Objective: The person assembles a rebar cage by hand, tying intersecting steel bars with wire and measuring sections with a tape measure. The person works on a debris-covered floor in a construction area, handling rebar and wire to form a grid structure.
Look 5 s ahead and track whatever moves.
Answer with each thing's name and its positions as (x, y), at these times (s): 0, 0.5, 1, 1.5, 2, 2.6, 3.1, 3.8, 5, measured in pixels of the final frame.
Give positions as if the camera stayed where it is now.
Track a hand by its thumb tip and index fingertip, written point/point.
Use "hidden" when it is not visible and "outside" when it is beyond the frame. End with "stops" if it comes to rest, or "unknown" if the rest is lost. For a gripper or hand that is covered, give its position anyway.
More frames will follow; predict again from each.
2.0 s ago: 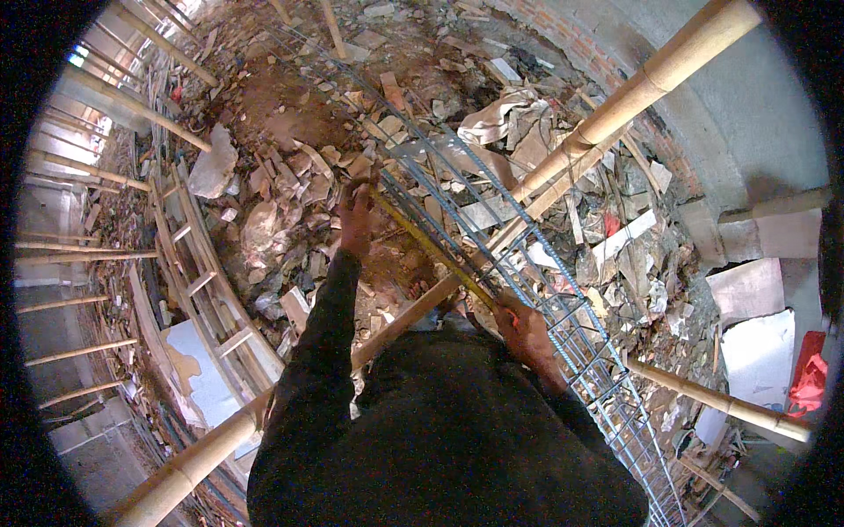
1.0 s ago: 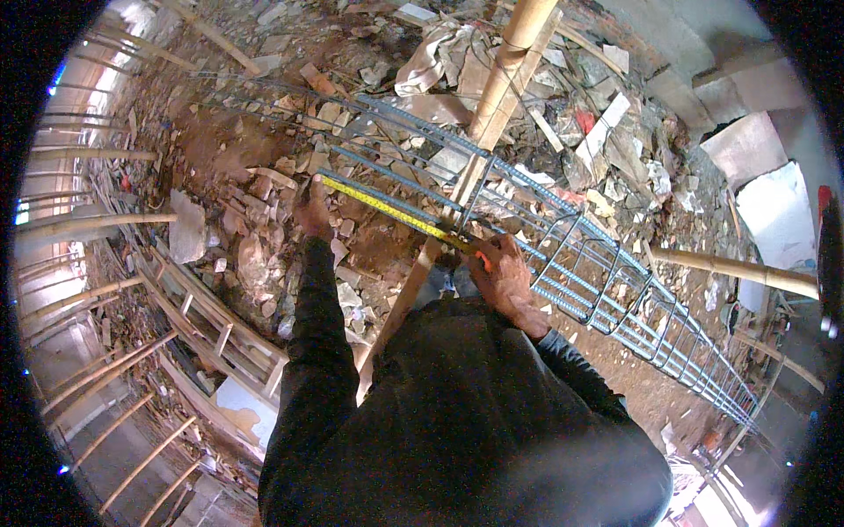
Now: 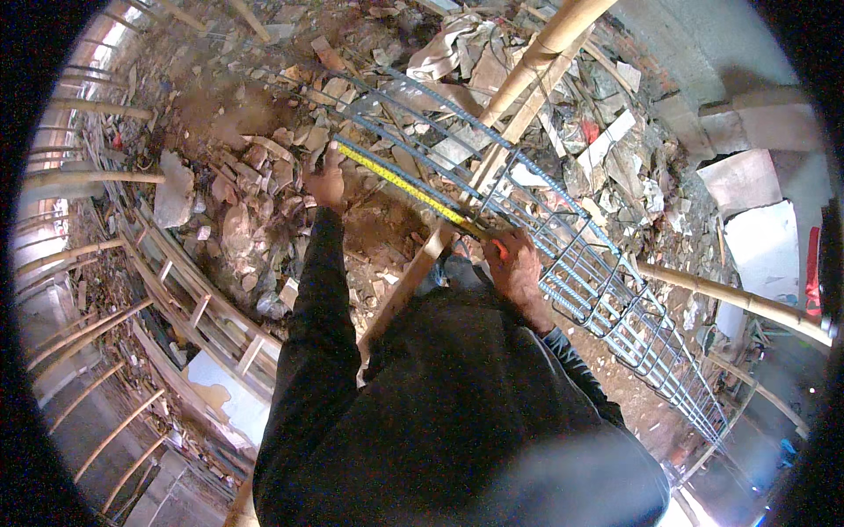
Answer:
orange and black tape measure with yellow blade: (494, 244) (495, 238) (528, 173) (529, 167) (533, 166) (448, 184) hidden hidden hidden
long steel rebar cage: (567, 257) (567, 257) (567, 257) (567, 257) (567, 257) (567, 257) (586, 230) (588, 238) (576, 247)
left hand: (333, 148)/(319, 146) (319, 133)/(317, 137) (375, 70)/(363, 67) (372, 80)/(355, 72) (379, 74)/(359, 70) (414, 151)/(422, 149) (490, 175)/(479, 162) (505, 172)/(499, 165) (500, 179)/(496, 169)
right hand: (488, 247)/(494, 237) (486, 234)/(491, 226) (521, 163)/(526, 169) (522, 161)/(525, 159) (528, 162)/(530, 159) (441, 188)/(470, 136) (514, 169)/(521, 171) (510, 180)/(513, 171) (517, 191)/(516, 176)

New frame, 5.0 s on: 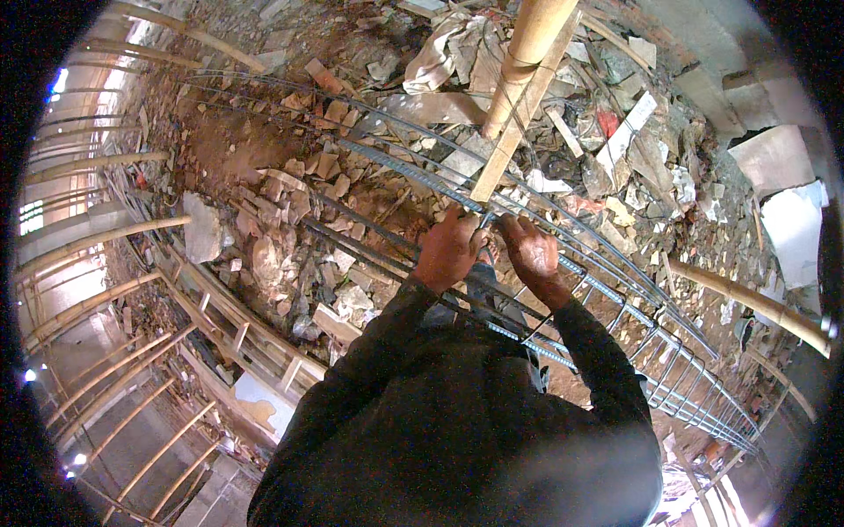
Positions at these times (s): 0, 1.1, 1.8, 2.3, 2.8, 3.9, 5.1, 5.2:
orange and black tape measure with yellow blade: hidden hidden (394, 316) (406, 304) (402, 309) (397, 307) stops
long steel rebar cage: (571, 296) (574, 295) (562, 274) (556, 264) (553, 271) (559, 280) (550, 274) (550, 274)
left hand: (481, 233)/(476, 222) (490, 233)/(483, 219) (397, 266)/(386, 263) (400, 258)/(402, 255) (399, 262)/(401, 264) stops
right hand: (506, 237)/(504, 220) (502, 225)/(510, 216) (466, 277)/(468, 267) (470, 272)/(474, 267) (475, 273)/(472, 268) (478, 294)/(478, 286) stops

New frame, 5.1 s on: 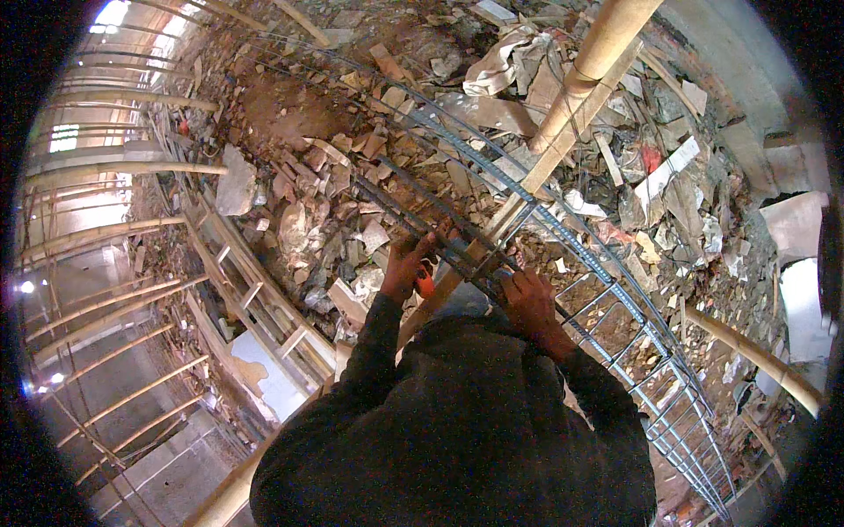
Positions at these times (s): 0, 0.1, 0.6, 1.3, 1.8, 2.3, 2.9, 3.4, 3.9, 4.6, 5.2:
orange and black tape measure with yellow blade: (425, 281) (424, 280) (421, 281) (425, 275) (431, 271) (423, 279) (428, 271) (579, 248) (580, 240) (582, 242) (585, 247)
long steel rebar cage: (576, 283) (576, 283) (578, 286) (577, 288) (579, 286) (568, 293) (572, 293) (572, 293) (572, 293) (572, 293) (578, 304)
left hand: (431, 236)/(434, 243) (432, 236)/(435, 242) (428, 233)/(435, 241) (435, 232)/(432, 235) (439, 228)/(440, 229) (412, 228)/(418, 233) (421, 259)/(425, 253) (385, 130)/(385, 123) (410, 107)/(404, 101) (470, 157)/(458, 150) (519, 228)/(508, 229)
right hand: (502, 289)/(505, 280) (501, 289)/(503, 279) (507, 293)/(511, 284) (495, 281)/(506, 264) (469, 278)/(476, 250) (471, 282)/(491, 251) (412, 285)/(432, 230) (576, 253)/(573, 236) (576, 241)/(580, 236) stops

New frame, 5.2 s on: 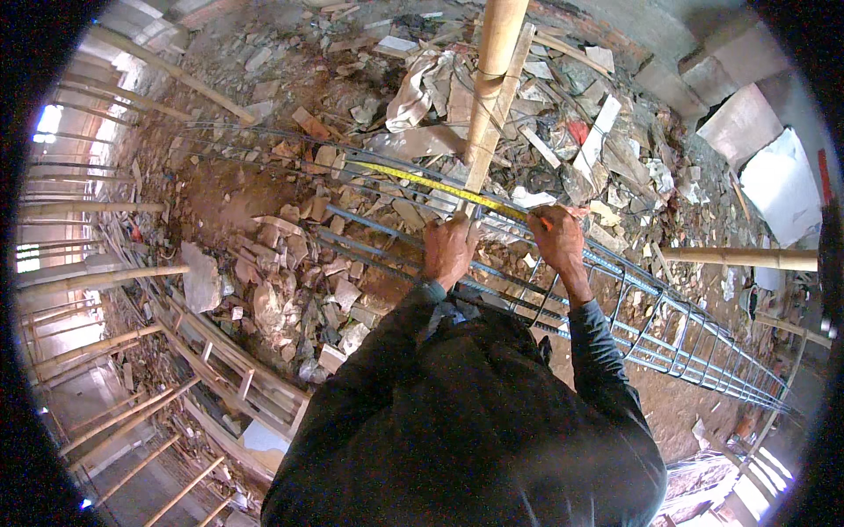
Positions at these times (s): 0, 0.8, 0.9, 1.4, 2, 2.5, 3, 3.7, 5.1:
orange and black tape measure with yellow blade: (541, 221) (539, 213) (538, 213) (542, 211) (514, 274) (511, 286) (510, 296) stops
left hand: (475, 227)/(465, 232) (476, 218)/(468, 225) (476, 218)/(468, 226) (481, 218)/(468, 220) (302, 236)/(303, 229) (319, 231)/(316, 226) (317, 232)/(312, 226) (356, 252)/(336, 249) (446, 313)/(421, 286)
right hand: (528, 216)/(532, 214) (530, 210)/(535, 207) (530, 211)/(534, 208) (533, 210)/(535, 206) (503, 274)/(511, 268) (502, 283)/(509, 276) (498, 297)/(506, 289) (498, 293)/(507, 288) (501, 290)/(509, 285)

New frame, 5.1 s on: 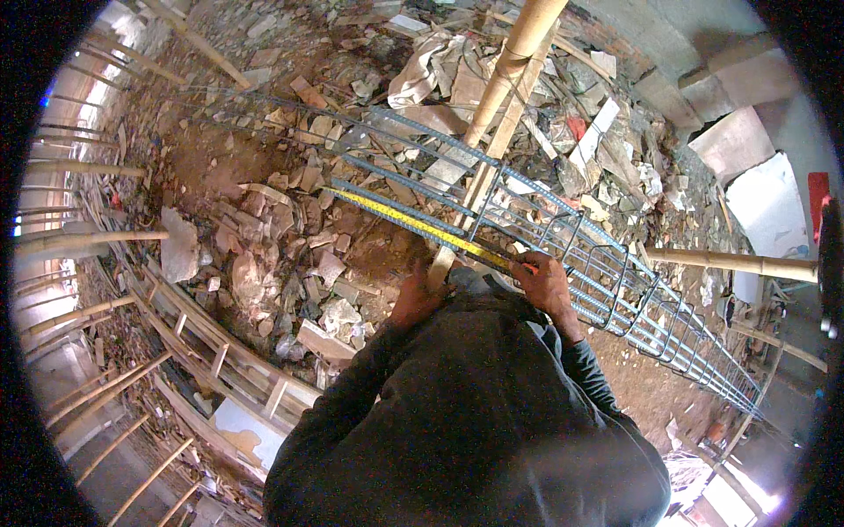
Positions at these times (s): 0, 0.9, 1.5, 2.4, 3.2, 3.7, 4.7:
orange and black tape measure with yellow blade: (525, 269) (531, 270) (533, 271) (527, 268) (553, 193) stops
left hand: (451, 288)/(425, 260) (402, 235)/(412, 230) (418, 247)/(408, 219) (444, 248)/(419, 221) (448, 255)/(418, 225) (391, 230)/(387, 228) (368, 109)/(366, 102)
right hand: (513, 265)/(519, 262) (520, 266)/(523, 262) (521, 266)/(524, 260) (516, 265)/(520, 261) (545, 191)/(547, 193) stops

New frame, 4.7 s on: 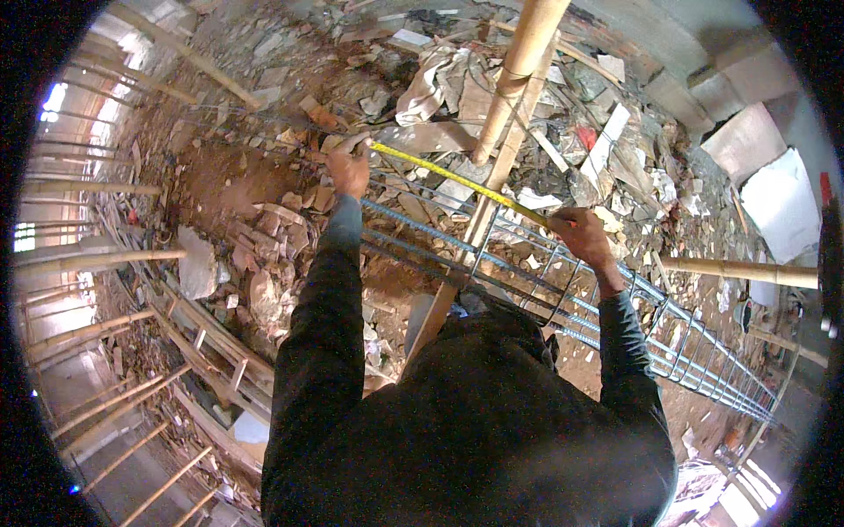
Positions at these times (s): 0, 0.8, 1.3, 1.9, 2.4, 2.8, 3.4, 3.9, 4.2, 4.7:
orange and black tape measure with yellow blade: (561, 225) (556, 221) (558, 220) (555, 229) (525, 293) stops
left hand: (368, 141)/(366, 134) (362, 143)/(359, 137) (360, 141)/(357, 136) (351, 141)/(348, 135) (323, 222)/(320, 211) (325, 220)/(322, 213) (342, 217)/(332, 204) (467, 252)/(474, 238) (436, 252)/(438, 241) (403, 279)/(393, 272)
right hand: (549, 221)/(552, 221) (547, 219)/(550, 217) (547, 217)/(550, 215) (544, 226)/(548, 222) (513, 292)/(519, 286) (513, 298)/(518, 292) (512, 297)/(518, 294) (511, 297)/(517, 290) stops

